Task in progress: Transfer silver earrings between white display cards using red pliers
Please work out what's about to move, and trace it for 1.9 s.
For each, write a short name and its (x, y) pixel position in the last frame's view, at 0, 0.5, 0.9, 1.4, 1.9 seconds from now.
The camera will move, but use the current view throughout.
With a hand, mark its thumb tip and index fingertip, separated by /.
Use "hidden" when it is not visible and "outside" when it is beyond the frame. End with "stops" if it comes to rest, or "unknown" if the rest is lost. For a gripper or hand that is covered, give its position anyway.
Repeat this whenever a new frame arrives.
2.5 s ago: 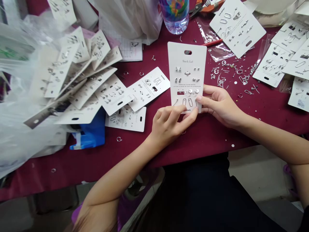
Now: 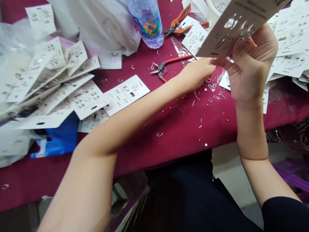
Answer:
white Stack Lab earring display card: (243, 18) (199, 38) (179, 60) (189, 60) (227, 52)
tiny silver earring piece: hidden (175, 90) (163, 103) (163, 109) (153, 97)
left hand: (205, 74)/(209, 78) (173, 89)/(172, 89) (161, 104)/(161, 103) (159, 112)/(159, 110) (150, 97)/(154, 97)
right hand: (231, 40)/(242, 19) (188, 71)/(191, 56) (176, 89)/(176, 77) (182, 85)/(186, 77) (223, 50)/(241, 30)

